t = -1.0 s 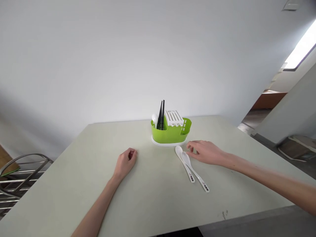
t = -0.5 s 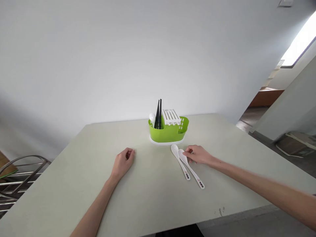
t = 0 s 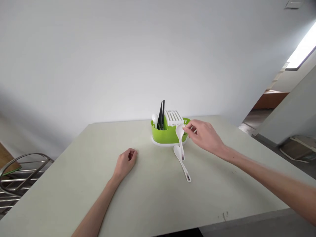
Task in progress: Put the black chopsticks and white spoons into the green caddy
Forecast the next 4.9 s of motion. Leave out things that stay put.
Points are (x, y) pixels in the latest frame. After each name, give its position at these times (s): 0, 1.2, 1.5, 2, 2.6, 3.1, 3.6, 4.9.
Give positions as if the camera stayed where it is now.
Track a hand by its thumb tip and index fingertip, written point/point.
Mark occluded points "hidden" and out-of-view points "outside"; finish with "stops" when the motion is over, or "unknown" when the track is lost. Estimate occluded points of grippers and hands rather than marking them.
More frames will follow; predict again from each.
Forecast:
white plastic spoon: (181, 141) (151, 121) (151, 120) hidden hidden hidden hidden hidden
white plastic spoon: (182, 163) (182, 163) (182, 163) (182, 163) (180, 165) (162, 128) (153, 121) hidden
right hand: (185, 128)/(187, 133) (157, 122)/(155, 124) (154, 124)/(154, 124) (169, 140)/(171, 145) (174, 155)/(175, 154) (163, 120)/(164, 120) (159, 125)/(155, 123) (157, 139)/(154, 123)

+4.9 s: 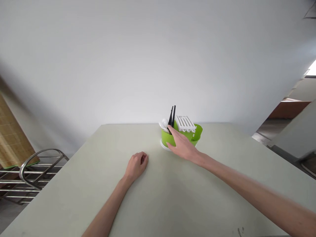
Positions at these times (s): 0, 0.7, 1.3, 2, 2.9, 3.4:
green utensil caddy: (181, 136) (182, 136) (187, 132) (200, 128) (202, 130) (202, 130)
left hand: (147, 156)/(146, 161) (148, 155)/(146, 160) (143, 155)/(140, 160) (133, 154)/(131, 160) (131, 169)/(128, 158) (128, 183)/(126, 168)
right hand: (169, 143)/(166, 126) (198, 152)/(190, 139) (205, 147)/(198, 132) (217, 143)/(212, 129) unknown

